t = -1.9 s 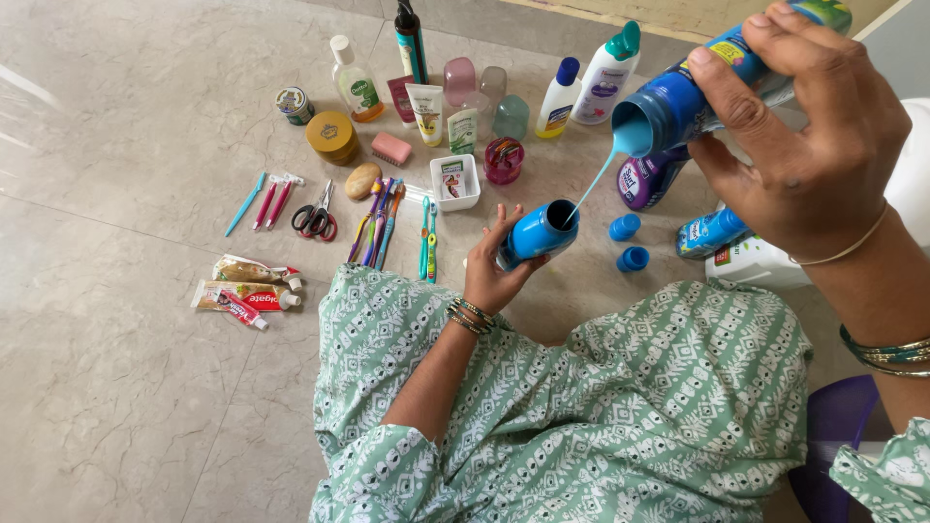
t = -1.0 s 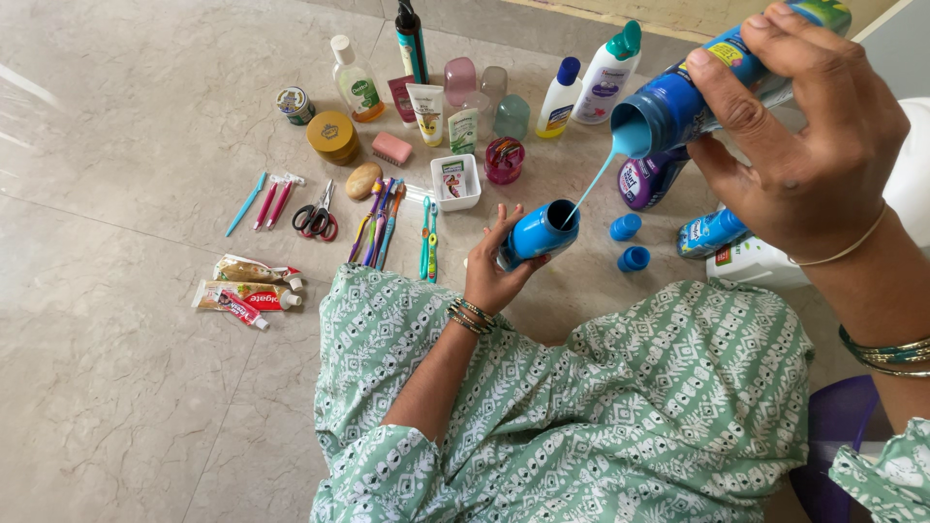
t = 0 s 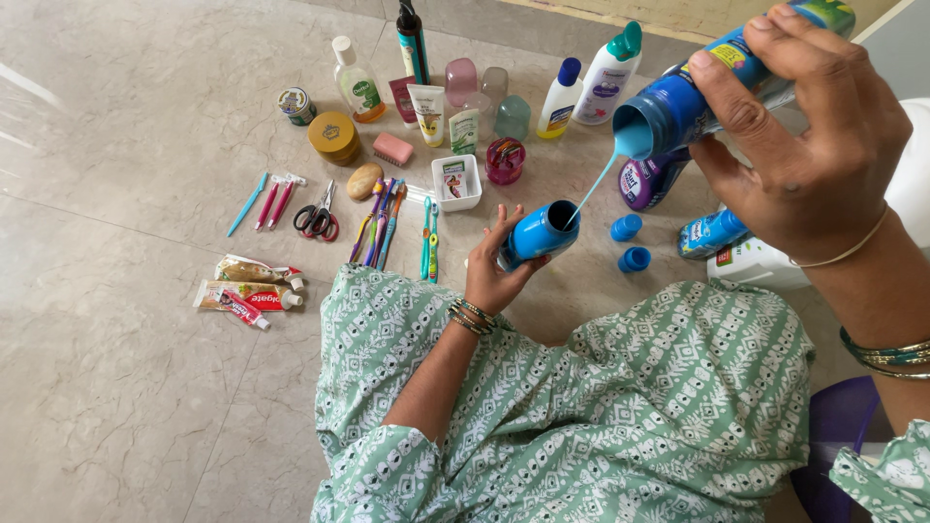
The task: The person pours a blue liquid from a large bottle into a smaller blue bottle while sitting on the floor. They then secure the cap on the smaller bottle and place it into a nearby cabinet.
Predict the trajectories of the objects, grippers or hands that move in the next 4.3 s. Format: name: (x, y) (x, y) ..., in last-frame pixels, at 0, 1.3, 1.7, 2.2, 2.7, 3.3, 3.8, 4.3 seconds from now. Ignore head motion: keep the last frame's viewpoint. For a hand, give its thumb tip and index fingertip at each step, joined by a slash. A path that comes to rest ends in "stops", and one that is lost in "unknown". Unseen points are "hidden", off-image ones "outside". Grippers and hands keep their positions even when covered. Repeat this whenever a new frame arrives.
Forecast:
small dark blue bottle: (734, 76) (730, 73) (731, 72) (733, 73) (734, 73) (738, 64) (745, 52) (750, 40)
right hand: (720, 126)/(699, 73) (727, 122)/(702, 72) (725, 126)/(705, 77) (718, 120)/(699, 72) (723, 119)/(702, 69) (732, 122)/(714, 71) (740, 114)/(719, 68) (742, 101)/(725, 55)

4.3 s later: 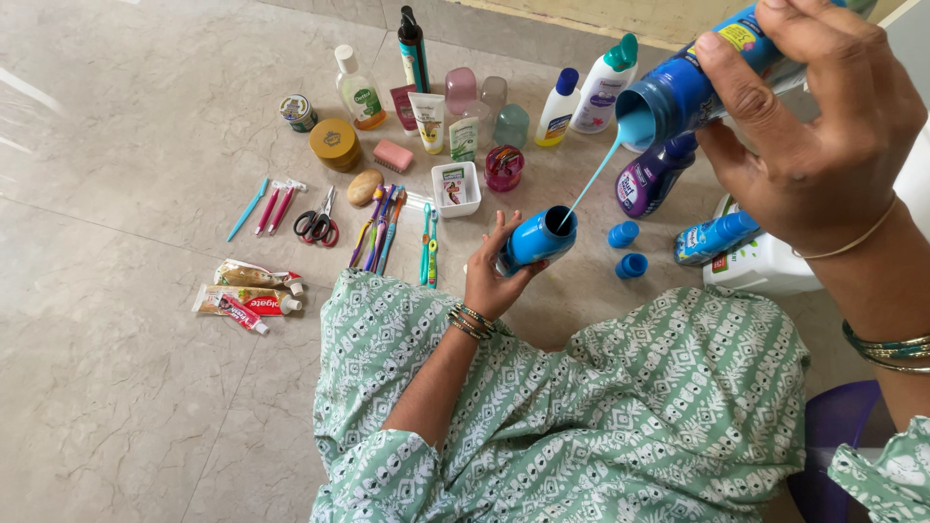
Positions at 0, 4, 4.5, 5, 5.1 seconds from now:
small dark blue bottle: (741, 55) (762, 17) (763, 14) outside outside
right hand: (734, 113)/(718, 69) (765, 91)/(747, 33) (769, 83)/(752, 23) (771, 65)/outside (765, 52)/outside

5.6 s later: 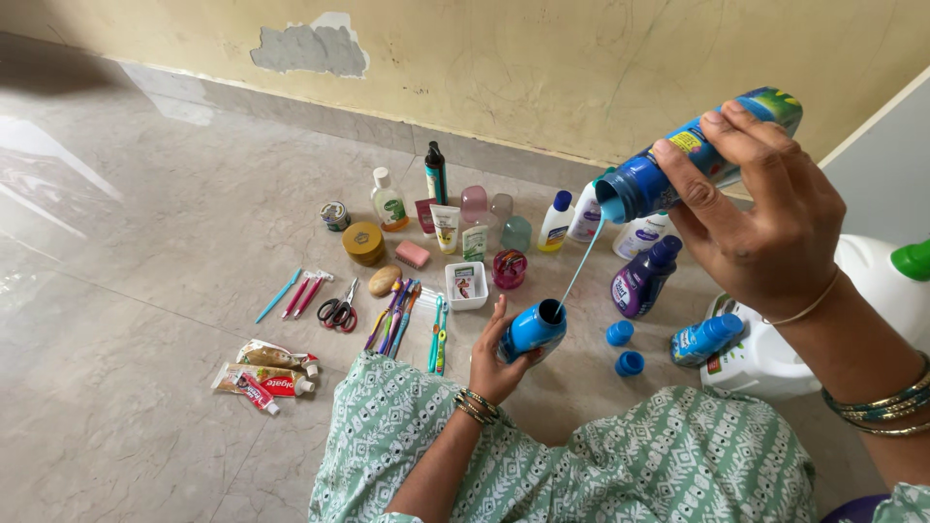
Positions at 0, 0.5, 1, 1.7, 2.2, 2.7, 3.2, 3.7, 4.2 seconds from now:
small dark blue bottle: (697, 153) (697, 144) (704, 130) (698, 139) (691, 143) (686, 146) (684, 145) (682, 140) (662, 151)
right hand: (678, 194)/(654, 147) (677, 175)/(651, 135) (675, 166)/(654, 129) (711, 192)/(680, 152) (693, 185)/(660, 144) (689, 186)/(649, 149) (671, 174)/(642, 142) (663, 165)/(625, 145) (643, 183)/(601, 171)

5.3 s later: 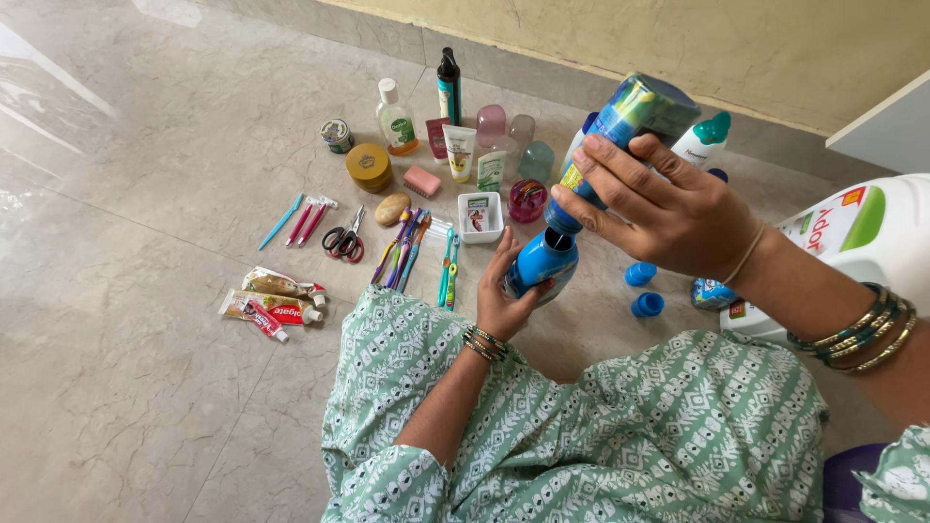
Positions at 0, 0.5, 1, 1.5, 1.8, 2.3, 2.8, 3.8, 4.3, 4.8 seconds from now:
small dark blue bottle: (610, 150) (614, 192) (599, 254) (575, 260) stops
large blue Comfort bottle: (538, 264) (534, 263) (491, 231) (512, 251) (575, 303) (667, 285) (672, 278) (673, 281) (639, 269) (640, 248)
left hand: (549, 283)/(528, 245) (544, 281)/(521, 245) (501, 247)/(466, 213) (523, 270)/(508, 226) (560, 321)/(580, 281) (698, 413)/(693, 333) (724, 443)/(713, 368) (738, 335)/(650, 268) (651, 281)/(616, 249) (629, 272)/(600, 226)
right hand: (600, 195)/(556, 189) (609, 211)/(582, 184) (587, 266)/(610, 235) (576, 283)/(625, 229) (569, 321)/(593, 267) (651, 306)/(690, 271) (654, 299)/(693, 278) (649, 294)/(696, 284) (621, 307)/(660, 282) (660, 294)/(734, 252)

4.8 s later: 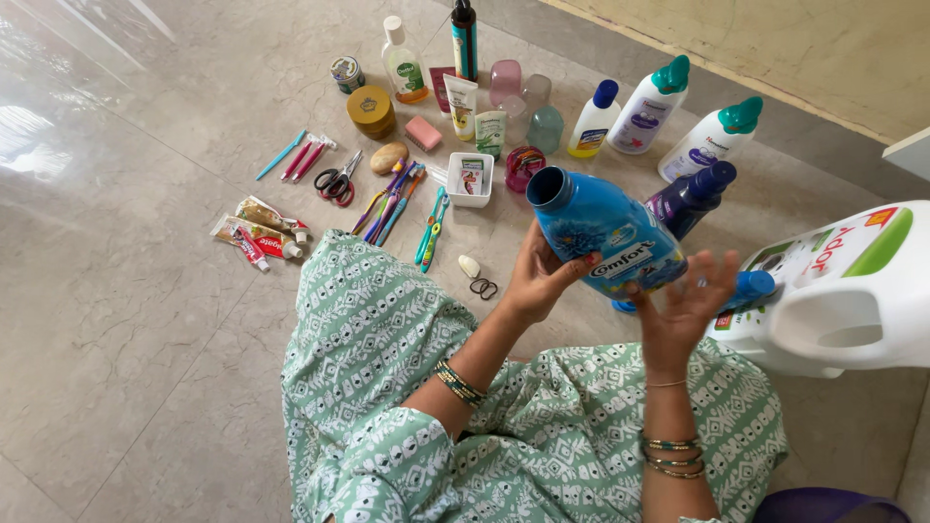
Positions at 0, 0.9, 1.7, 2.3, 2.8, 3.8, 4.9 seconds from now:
small dark blue bottle: (557, 240) (557, 240) (555, 245) (491, 228) (501, 230) (512, 240) (517, 242)
large blue Comfort bottle: (610, 237) (652, 240) (751, 241) (725, 233) (694, 229) (703, 225) (703, 216)
left hand: (591, 262)/(574, 206) (634, 274)/(625, 207) (568, 259)/(543, 236) (483, 218)/(495, 202) (520, 248)/(506, 209) (532, 262)/(512, 220) (536, 266)/(516, 219)
right hand: (629, 291)/(724, 257) (605, 271)/(721, 218) (719, 280)/(809, 241) (706, 282)/(786, 233) (682, 267)/(741, 215) (684, 258)/(725, 205) (690, 256)/(722, 197)

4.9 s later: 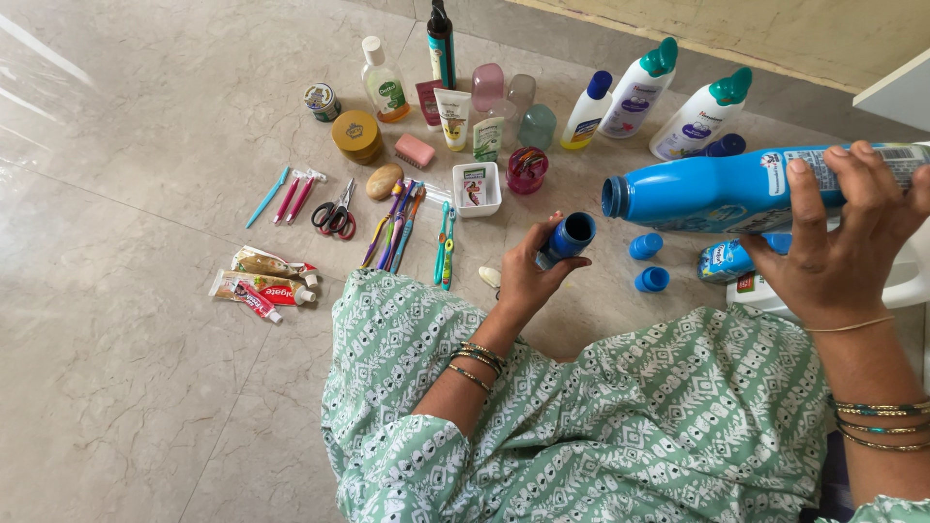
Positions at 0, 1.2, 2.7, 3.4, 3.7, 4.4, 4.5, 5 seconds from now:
large blue Comfort bottle: (763, 190) (768, 184) (787, 184) (788, 181) (789, 180) (800, 170) (803, 167) (811, 164)
right hand: (747, 229)/(791, 170) (754, 228)/(789, 166) (755, 224)/(793, 169) (767, 226)/(797, 168) (767, 225)/(801, 165) (783, 215)/(816, 159) (784, 214)/(823, 158) (801, 213)/(837, 160)

